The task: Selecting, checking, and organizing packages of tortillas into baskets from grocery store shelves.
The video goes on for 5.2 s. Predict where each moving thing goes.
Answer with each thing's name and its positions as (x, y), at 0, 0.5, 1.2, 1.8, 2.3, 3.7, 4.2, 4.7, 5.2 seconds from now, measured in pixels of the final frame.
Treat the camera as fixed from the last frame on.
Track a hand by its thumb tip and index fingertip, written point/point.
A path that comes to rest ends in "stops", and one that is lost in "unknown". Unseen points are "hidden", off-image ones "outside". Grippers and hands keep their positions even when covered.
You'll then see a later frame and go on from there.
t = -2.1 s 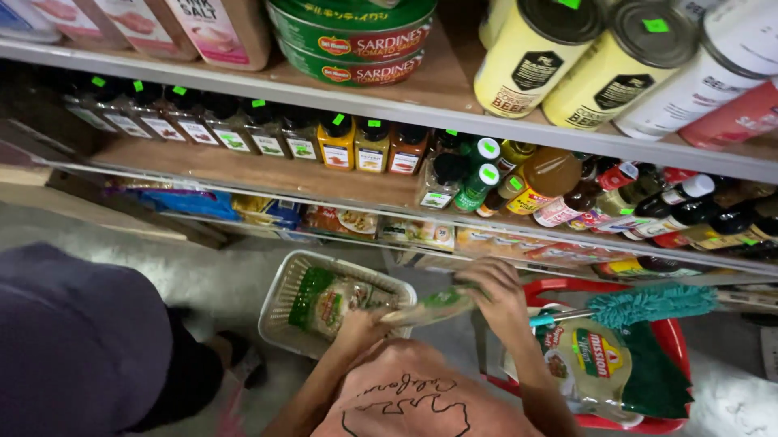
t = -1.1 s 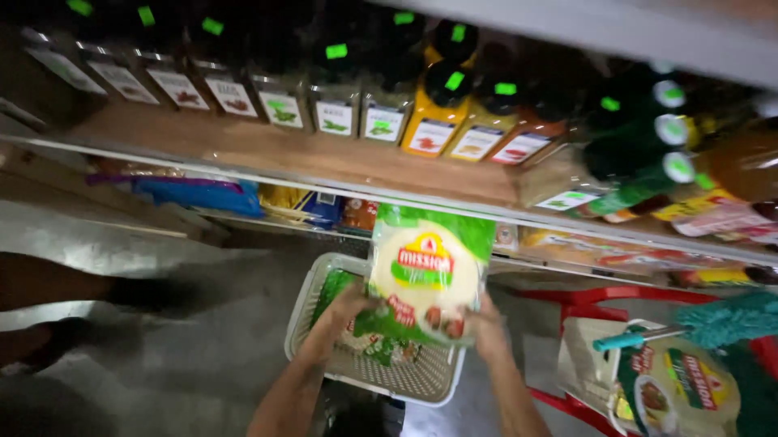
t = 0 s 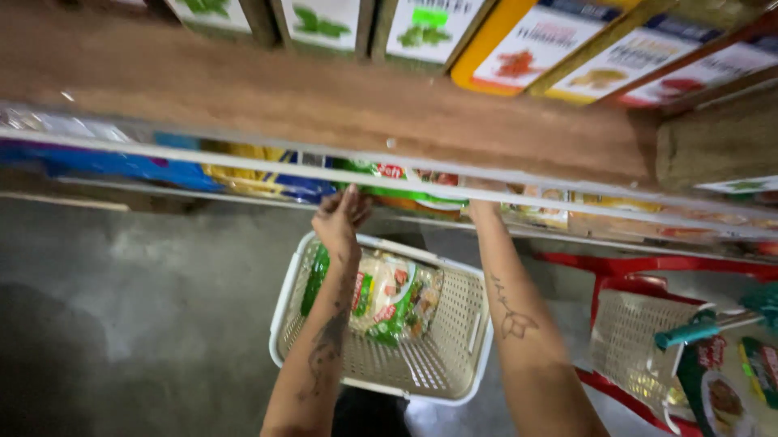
light green Mission tortilla pack: (407, 185) (403, 160) stops
light green Mission tortilla pack: (371, 295) (358, 278) (385, 321) outside hidden hidden hidden hidden hidden
left hand: (349, 188)/(351, 192) (352, 294)/(361, 296) (355, 335)/(351, 325) outside unknown
right hand: (471, 167)/(479, 162) (401, 292)/(409, 286) (412, 346)/(410, 327) outside/(671, 413) unknown

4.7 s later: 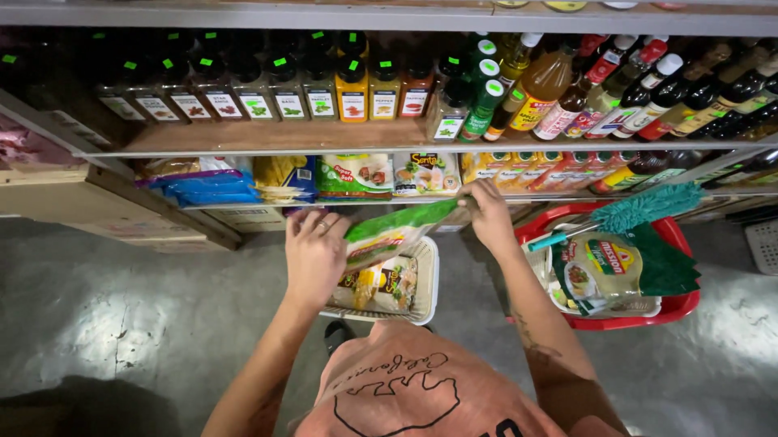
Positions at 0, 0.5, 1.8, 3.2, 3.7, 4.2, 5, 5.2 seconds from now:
light green Mission tortilla pack: (395, 233) (425, 219) (458, 264) (552, 261) (565, 222) (563, 213) (523, 238) (521, 224)
teal microfiber duster: (632, 211) (632, 211) (632, 211) (634, 217) (672, 240) (599, 209) (527, 245) (483, 271)
left hand: (348, 242)/(352, 222) (377, 216)/(381, 201) (421, 274)/(418, 273) (471, 173)/(490, 173) (481, 228)/(498, 225) (490, 262)/(502, 256) (511, 255)/(516, 251) (523, 239)/(526, 234)
right hand: (461, 201)/(462, 196) (495, 183)/(494, 182) (501, 279)/(492, 278) (571, 231)/(568, 236) (656, 323)/(656, 318) (660, 291)/(667, 277) (613, 303)/(616, 288) (585, 290)/(585, 278)

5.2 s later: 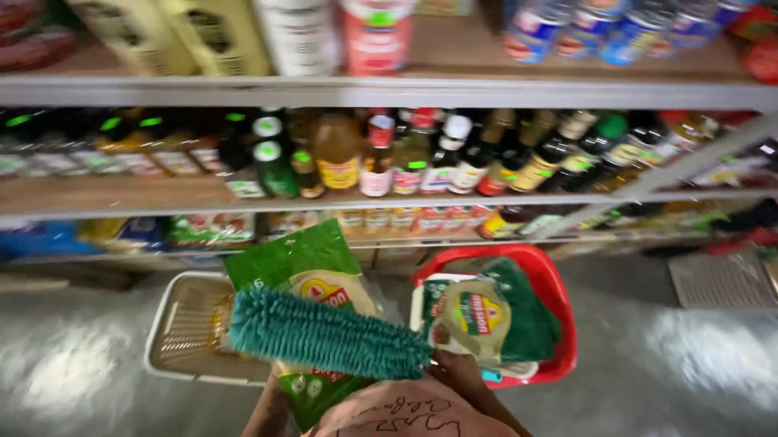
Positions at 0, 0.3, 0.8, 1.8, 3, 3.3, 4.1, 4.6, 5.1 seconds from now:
light green Mission tortilla pack: (314, 310) (248, 311) (140, 347) (194, 364) (238, 232) (231, 231) (221, 233) stops
teal microfiber duster: (340, 336) (265, 347) (226, 304) hidden (225, 326) (225, 326) (225, 326) (235, 334) (322, 349)
left hand: (306, 331)/(324, 319) (219, 364)/(233, 353) (95, 403)/(124, 394) (145, 420)/(176, 412) (190, 235)/(190, 238) (185, 233)/(184, 238) (192, 267)/(199, 273) (235, 340)/(231, 343) (307, 368)/(309, 358)
right hand: (430, 365)/(432, 350) (361, 356)/(362, 337) (271, 373)/(284, 361) (236, 357)/(236, 352) (289, 213)/(299, 209) (270, 219)/(284, 210) (258, 243)/(265, 240) (256, 361)/(264, 346) (311, 422)/(336, 404)

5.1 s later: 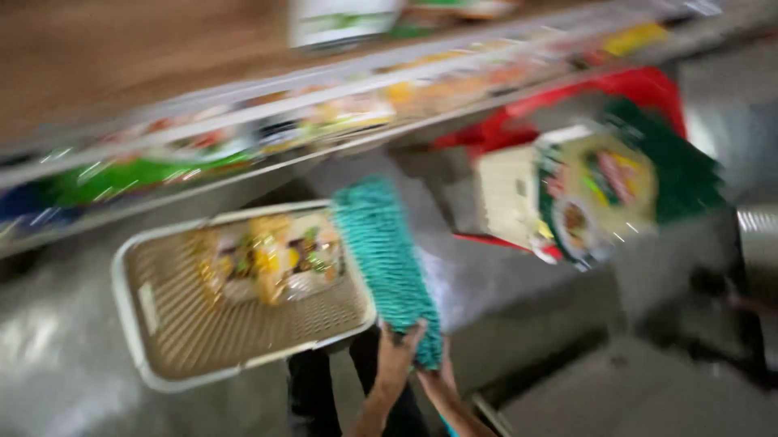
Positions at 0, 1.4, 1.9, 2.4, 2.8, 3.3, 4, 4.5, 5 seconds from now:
teal microfiber duster: (391, 277) (615, 107) (602, 108) stops
dark green Mission tortilla pack: (620, 182) (610, 192) (702, 270) (443, 293) (318, 249) (222, 177) (174, 143) (155, 144) (155, 144)
left hand: (419, 322)/(403, 303) (534, 193)/(544, 146) (559, 199)/(563, 153) (417, 312)/(417, 290) (276, 291)/(276, 272) (147, 186)/(140, 175) (48, 153)/(38, 149) (81, 201)/(67, 196) (435, 297)/(424, 297)
right hand: (416, 362)/(435, 332) (638, 221)/(640, 231) outside/(763, 298) (510, 301)/(499, 278) (383, 267)/(377, 243) (258, 137)/(262, 100) (221, 66)/(226, 39) (271, 139)/(280, 123) (583, 282)/(581, 272)

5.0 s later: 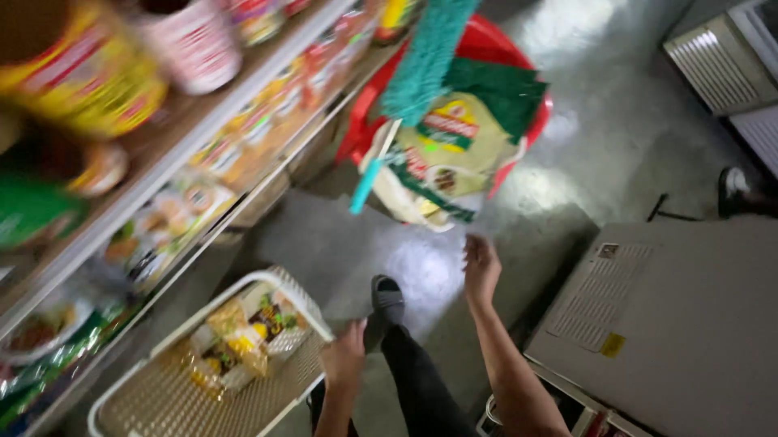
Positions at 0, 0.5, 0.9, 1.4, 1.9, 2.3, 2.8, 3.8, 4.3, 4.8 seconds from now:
dark green Mission tortilla pack: (456, 136) (453, 138) (506, 182) (428, 229) (284, 326) (166, 361) (61, 355) (16, 367) stops
dark green Mission tortilla pack: hidden hidden (460, 136) (460, 136) (460, 136) (460, 136) (460, 136) (460, 136) (452, 140) (527, 145)
left hand: (359, 327)/(352, 331) (455, 205)/(444, 166) (457, 195)/(439, 172) (404, 261)/(404, 258) (255, 406)/(255, 387) outside outside (135, 432)/(141, 431) (336, 368)/(323, 370) (379, 291)/(376, 288)
right hand: (468, 248)/(463, 239) (475, 169)/(478, 168) (553, 196)/(549, 184) (489, 248)/(482, 234) (344, 324)/(334, 309) (235, 351)/(224, 330) (60, 288)/(59, 263) (249, 291)/(243, 281) (477, 186)/(480, 190) (558, 164)/(548, 159)

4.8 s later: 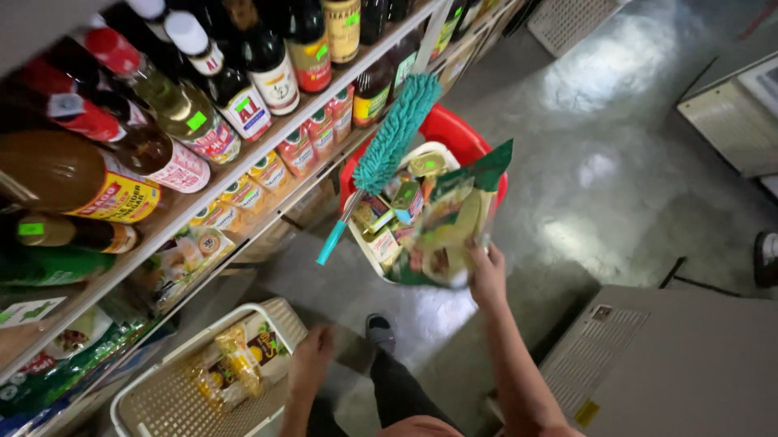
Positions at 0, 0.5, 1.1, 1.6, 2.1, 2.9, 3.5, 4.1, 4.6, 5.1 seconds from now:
dark green Mission tortilla pack: (452, 225) (382, 281) (329, 315) outside outside outside outside outside (190, 433) (109, 345)
left hand: (328, 333)/(328, 329) (329, 299)/(343, 292) (246, 419)/(245, 406) outside outside outside outside outside outside (34, 409)/(16, 397)
right hand: (471, 243)/(467, 237) (450, 310)/(446, 292) (398, 257)/(398, 244) outside outside outside outside outside (241, 430)/(237, 402) (126, 328)/(120, 303)

